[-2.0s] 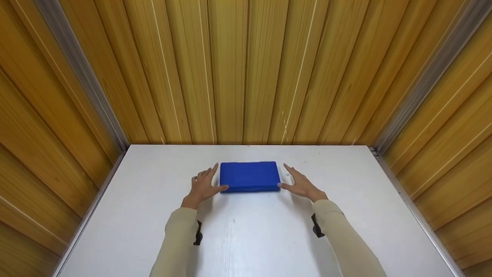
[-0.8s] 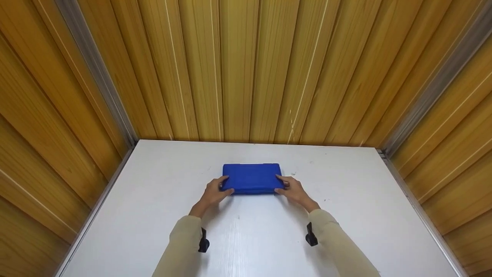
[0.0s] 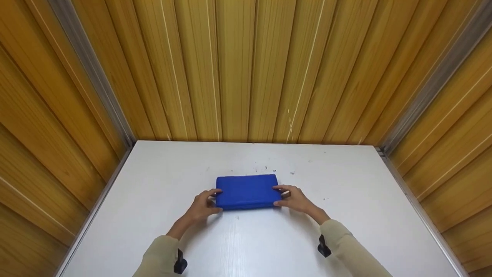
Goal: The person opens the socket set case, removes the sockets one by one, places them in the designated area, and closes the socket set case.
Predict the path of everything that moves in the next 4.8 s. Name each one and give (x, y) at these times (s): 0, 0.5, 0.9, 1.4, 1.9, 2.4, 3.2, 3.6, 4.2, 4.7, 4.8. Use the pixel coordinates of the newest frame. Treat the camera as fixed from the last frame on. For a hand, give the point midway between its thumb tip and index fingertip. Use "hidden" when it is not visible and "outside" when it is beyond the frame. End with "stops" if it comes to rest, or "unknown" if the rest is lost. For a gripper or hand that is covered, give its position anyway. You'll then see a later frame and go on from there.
blue plastic socket set case: (248, 192) (247, 203) (248, 210) (249, 209) (250, 209) (251, 208) (252, 204) stops
left hand: (225, 204) (223, 216) (224, 225) (226, 217) (233, 214) stops
right hand: (278, 198) (279, 209) (281, 216) (282, 213) (281, 214) (278, 213) (277, 207) (272, 202) (259, 202) stops

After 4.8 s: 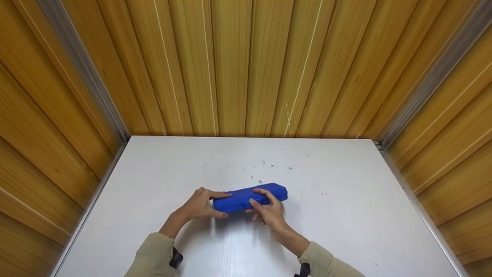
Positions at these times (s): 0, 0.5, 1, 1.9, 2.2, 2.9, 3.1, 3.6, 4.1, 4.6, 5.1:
blue plastic socket set case: (249, 198) (250, 201) (250, 202) (247, 210) (247, 210) (247, 209) (247, 209) (246, 209) (248, 210) (245, 201) (248, 200)
left hand: (234, 208) (235, 212) (233, 214) (227, 217) (220, 214) (220, 222) (220, 221) (220, 219) (221, 208) (218, 186) (222, 197)
right hand: (257, 197) (255, 206) (280, 193) (284, 215) (285, 215) (283, 219) (283, 218) (282, 217) (284, 199) (282, 183) (284, 178)

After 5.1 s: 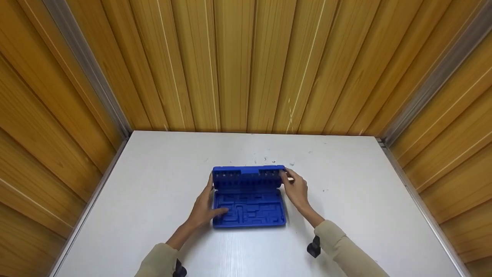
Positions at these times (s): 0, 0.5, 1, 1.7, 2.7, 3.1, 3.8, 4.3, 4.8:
left hand: (224, 193) (223, 196) (225, 200) (225, 212) (226, 207) (226, 207) unknown
right hand: (286, 174) (285, 173) (271, 193) (272, 196) (272, 194) (264, 181) (225, 171) stops

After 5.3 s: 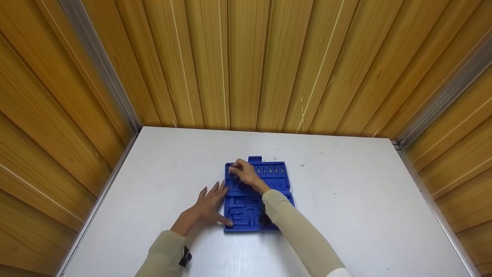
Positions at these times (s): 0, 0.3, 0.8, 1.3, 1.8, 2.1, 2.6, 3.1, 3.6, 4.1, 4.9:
small metal bit socket: (231, 169) (256, 165) (294, 166) (304, 172) (301, 180) stops
right hand: (235, 171) (260, 166) (297, 168) (308, 174) (305, 182) (303, 182) (304, 183) (303, 183) (307, 179) (286, 164) (238, 173)

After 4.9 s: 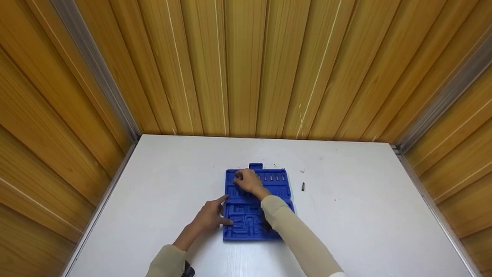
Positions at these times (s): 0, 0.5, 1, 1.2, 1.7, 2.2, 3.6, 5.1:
small metal bit socket: (236, 178) (236, 176) (235, 174) (234, 174) (235, 173) (253, 166) (306, 175) (307, 185)
right hand: (239, 180) (239, 179) (238, 178) (238, 178) (239, 177) (257, 169) (309, 178) (310, 188)

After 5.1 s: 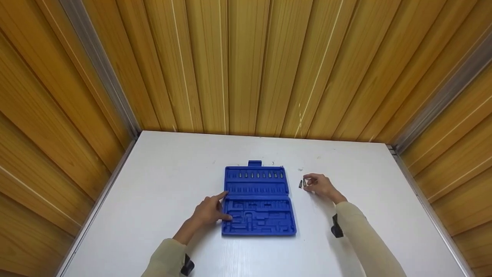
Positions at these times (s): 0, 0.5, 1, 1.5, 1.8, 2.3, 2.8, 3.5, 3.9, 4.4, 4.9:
small metal bit socket: (240, 175) (240, 175) (240, 175) (240, 175) (240, 175) (241, 174) (242, 171) (242, 171) (252, 169) (271, 167) (283, 170)
right hand: (308, 186) (307, 182) (286, 175) (256, 174) (245, 175) (244, 175) (244, 175) (246, 177) (255, 173) (274, 169) (286, 173)

